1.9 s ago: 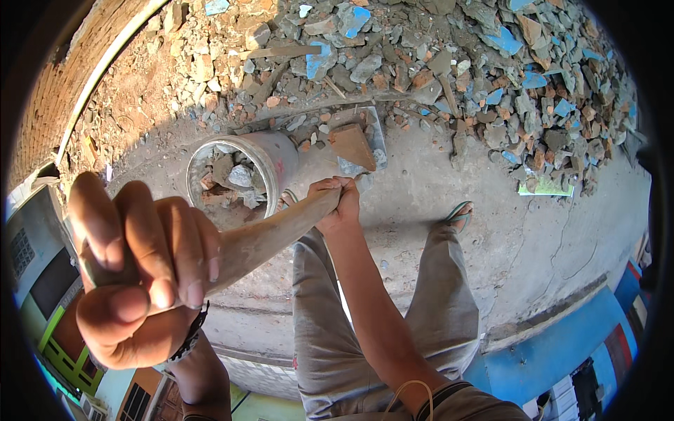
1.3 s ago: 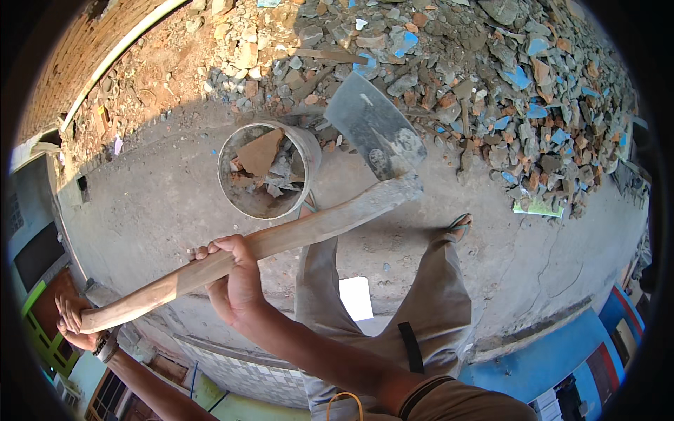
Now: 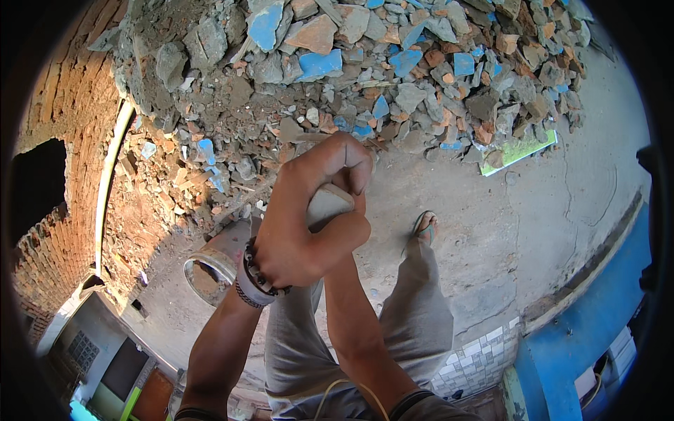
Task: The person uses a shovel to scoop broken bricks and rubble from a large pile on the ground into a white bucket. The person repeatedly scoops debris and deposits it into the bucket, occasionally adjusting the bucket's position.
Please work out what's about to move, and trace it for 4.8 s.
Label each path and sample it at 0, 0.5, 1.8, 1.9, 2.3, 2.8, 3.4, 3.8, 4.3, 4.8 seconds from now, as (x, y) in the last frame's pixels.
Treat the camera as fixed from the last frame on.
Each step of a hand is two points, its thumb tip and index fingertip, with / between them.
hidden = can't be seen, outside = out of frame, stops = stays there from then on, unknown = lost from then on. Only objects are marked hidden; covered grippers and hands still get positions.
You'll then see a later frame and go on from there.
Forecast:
wooden-handled shovel: (331, 205) (336, 297) (254, 379) (291, 366) (362, 347) (457, 216) (440, 241) (444, 201) (335, 329) outside
left hand: (352, 208)/(351, 187) (316, 397)/(300, 383) (207, 417)/(200, 408) outside/(216, 416) outside (412, 165)/(417, 171) (505, 290)/(488, 303) (450, 189)/(461, 211) (276, 418)/(317, 412) outside
right hand: (331, 191)/(324, 178) (348, 236)/(354, 244) (316, 301)/(319, 307) (339, 297)/(342, 303) (384, 274)/(388, 280) (464, 209)/(462, 206) (429, 208)/(432, 216) (428, 185)/(431, 190) (395, 243)/(400, 250) (227, 380)/(232, 385)

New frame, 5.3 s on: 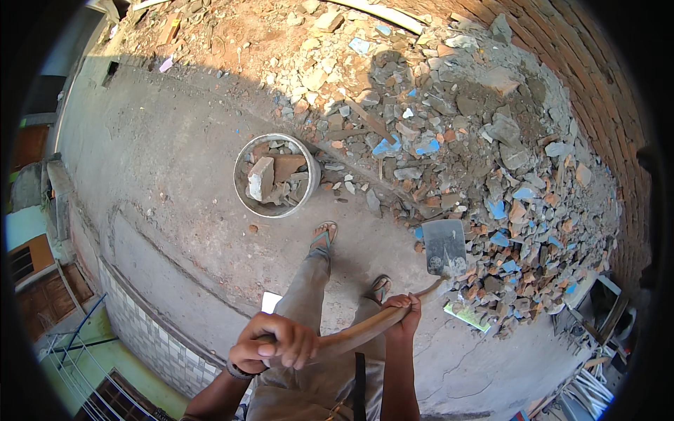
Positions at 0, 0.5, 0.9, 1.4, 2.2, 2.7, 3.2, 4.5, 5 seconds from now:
wooden-handled shovel: (381, 321) (447, 332) (439, 349) (441, 373) (439, 376) (439, 376) (439, 376) (439, 376) (452, 362)
left hand: (264, 347)/(277, 355) (251, 347)/(255, 348) (292, 374)/(288, 369) (280, 357)/(280, 351) outside outside outside outside (302, 392)/(297, 379)
right hand: (412, 296)/(410, 303) (444, 358)/(444, 360) (425, 378)/(426, 380) (434, 391)/(436, 389) outside outside outside outside (467, 386)/(481, 378)

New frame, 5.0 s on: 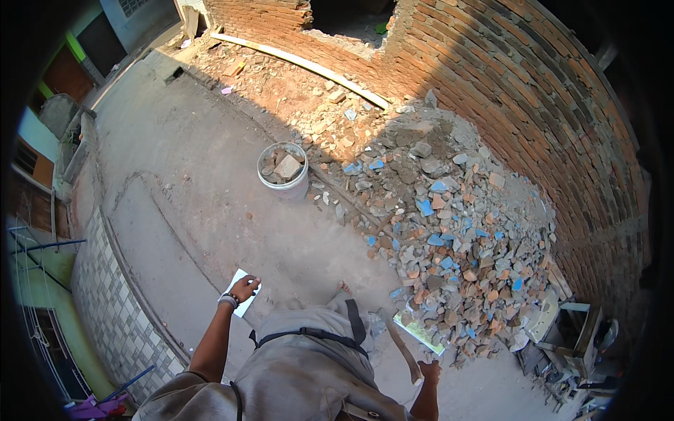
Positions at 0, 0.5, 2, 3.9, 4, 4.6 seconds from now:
wooden-handled shovel: (400, 345) (392, 332) (327, 97) (348, 110) (342, 107) (324, 127)
left hand: (257, 282)/(255, 282) (257, 319)/(252, 325) (333, 117)/(327, 116) (362, 148)/(363, 155) (356, 145)/(357, 152) (340, 138)/(342, 143)
right hand: (418, 364)/(434, 362) (397, 356)/(398, 358) (326, 122)/(330, 120) (342, 109)/(344, 109) (337, 105)/(339, 106) (304, 121)/(306, 123)

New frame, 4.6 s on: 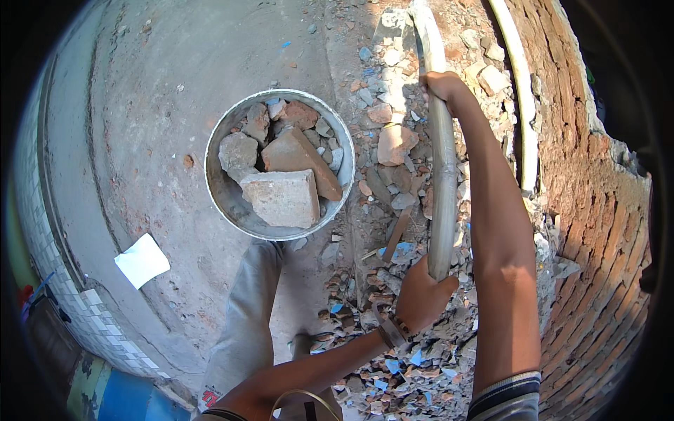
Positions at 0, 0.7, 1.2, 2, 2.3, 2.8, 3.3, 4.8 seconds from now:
wooden-handled shovel: (442, 142) (410, 295) (520, 200) (485, 152) (474, 191) (455, 270) (507, 154) (444, 332)
left hand: (452, 279)/(442, 272) outside (428, 321)/(420, 295) (447, 241)/(439, 235) (430, 321)/(420, 314) (398, 407)/(392, 394) (431, 317)/(420, 293) outside
right hand: (421, 83)/(421, 92) (395, 302)/(397, 298) (522, 182)/(522, 180) (482, 130)/(479, 140) (460, 182)/(458, 191) (430, 295)/(435, 297) (485, 170)/(487, 171) (416, 360)/(424, 350)

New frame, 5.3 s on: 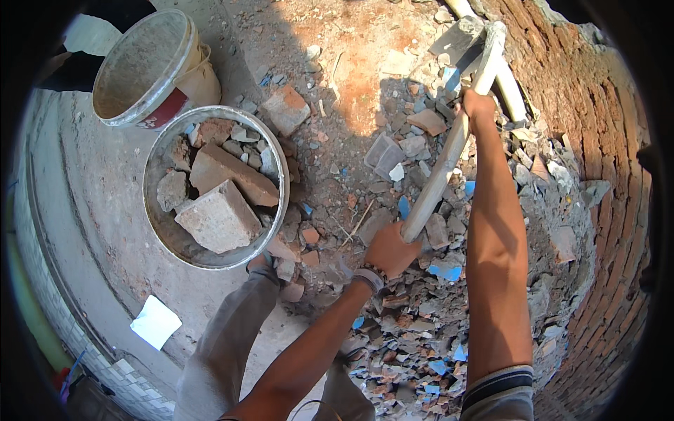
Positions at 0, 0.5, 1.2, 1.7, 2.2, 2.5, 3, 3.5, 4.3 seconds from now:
wooden-handled shovel: (459, 132) (433, 255) (428, 342) (310, 82) (397, 271) (390, 353) (401, 245) (357, 344) outside
left hand: (416, 242)/(406, 232) (407, 401)/(395, 379) outside (390, 283)/(373, 263) outside outside outside/(333, 417) outside (90, 373)/(93, 369)
right hand: (462, 91)/(463, 98) (420, 201)/(422, 210) (383, 372)/(391, 365) (287, 56)/(298, 62) (376, 233)/(382, 234) (375, 357)/(378, 347) (377, 242)/(385, 231) (340, 347)/(345, 342) outside

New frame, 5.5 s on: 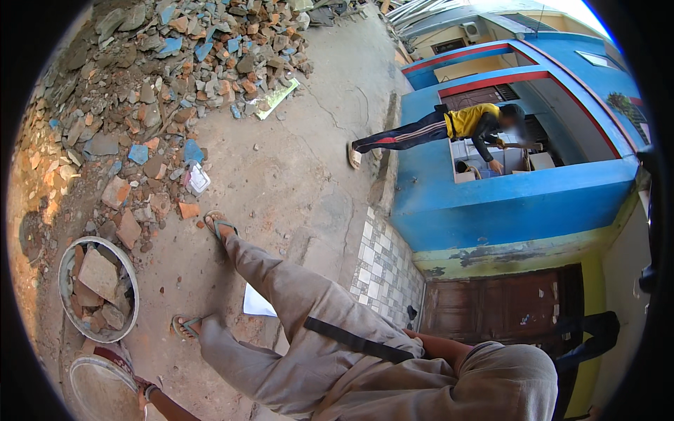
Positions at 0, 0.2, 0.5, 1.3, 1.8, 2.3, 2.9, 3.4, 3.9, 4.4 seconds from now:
wooden-handled shovel: hidden hidden hidden (285, 150) (286, 136) (283, 138) (228, 118) (201, 132) (239, 111) (272, 151)
white bucket with dark red label: (105, 386) (106, 388) (139, 390) (189, 306) (185, 281) (180, 286) stops
left hand: (133, 399)/(135, 383) (126, 391)/(127, 382) (172, 405)/(167, 397) (231, 320)/(232, 318) (217, 286)/(225, 288) (307, 143)/(274, 144) (179, 106)/(186, 102) (168, 97)/(179, 97) (254, 70)/(253, 67) (478, 205)/(463, 251)
right hand: (367, 334)/(376, 334) (375, 328)/(384, 328) (384, 290)/(392, 288) (328, 165)/(329, 166) (314, 148)/(316, 147) (262, 118)/(265, 119) (235, 124)/(236, 125) (190, 149)/(193, 147) (211, 132)/(214, 130) (223, 149)/(228, 150)

